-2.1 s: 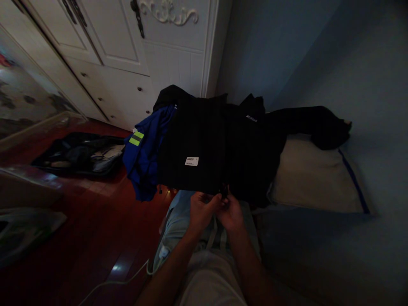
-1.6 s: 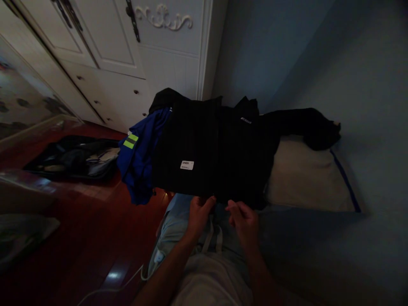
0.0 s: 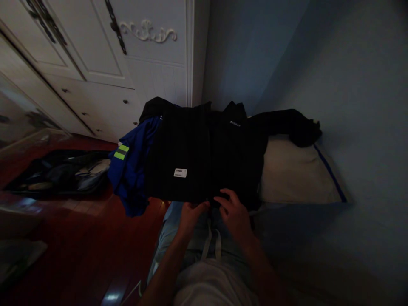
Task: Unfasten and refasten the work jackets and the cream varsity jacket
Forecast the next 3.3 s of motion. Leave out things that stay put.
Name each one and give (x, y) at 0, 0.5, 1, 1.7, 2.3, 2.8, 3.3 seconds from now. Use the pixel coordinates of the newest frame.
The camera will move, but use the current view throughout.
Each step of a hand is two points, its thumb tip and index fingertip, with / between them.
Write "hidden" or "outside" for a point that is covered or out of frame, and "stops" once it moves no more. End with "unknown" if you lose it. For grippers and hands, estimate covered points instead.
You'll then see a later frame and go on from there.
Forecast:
left hand: (210, 202)/(208, 200) (211, 200)/(208, 200) (212, 199)/(215, 210) (220, 204)/(217, 208) (207, 186)/(203, 183) (208, 187)/(204, 187) (207, 189)/(200, 187)
right hand: (223, 205)/(213, 199) (216, 201)/(213, 201) (216, 190)/(213, 195) (209, 161)/(208, 164) (213, 173)/(217, 172) (226, 162)/(223, 165) (228, 165)/(227, 168)

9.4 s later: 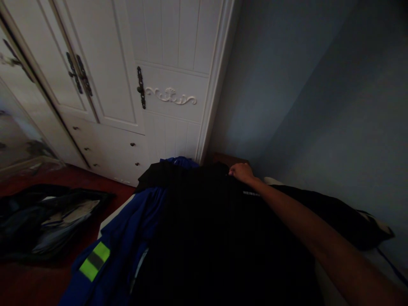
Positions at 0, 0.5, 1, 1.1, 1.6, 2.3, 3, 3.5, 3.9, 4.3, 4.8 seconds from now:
right hand: (232, 172)/(231, 174) (231, 180)/(233, 174) (240, 180)/(243, 179) (240, 181)/(243, 180) (238, 183)/(240, 181) (242, 178)/(247, 179) (234, 163)/(242, 167) (231, 170)/(235, 167) (234, 165)/(237, 165) (242, 172)/(243, 172) (240, 173)/(232, 172)

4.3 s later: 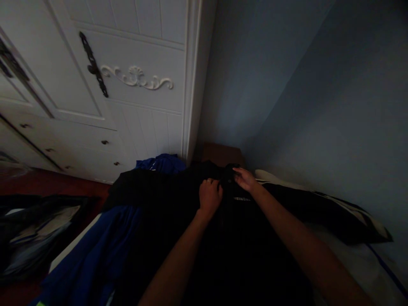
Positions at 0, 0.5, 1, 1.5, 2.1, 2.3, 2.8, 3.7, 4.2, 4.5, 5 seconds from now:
black jacket with white label and logo: (221, 247) (220, 247) (221, 246) (220, 244) (221, 238) (221, 237) (221, 237) (221, 234) (220, 233) (220, 236) (218, 238)
right hand: (231, 171)/(233, 170) (229, 171)/(221, 171) (222, 183)/(223, 184) (226, 162)/(223, 165) (221, 157)/(219, 160) (217, 161)/(218, 161) (218, 158)/(217, 160) (224, 154)/(224, 155) (225, 151)/(225, 152) (224, 156)/(225, 150) (242, 230)/(238, 213)

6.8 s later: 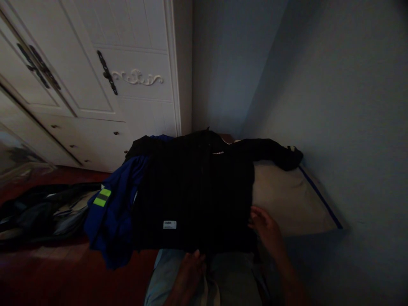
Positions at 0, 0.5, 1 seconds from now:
left hand: (198, 253)/(192, 254) (200, 255)/(200, 250) (203, 267)/(204, 256)
right hand: (253, 212)/(251, 208) (244, 223)/(242, 216) unknown

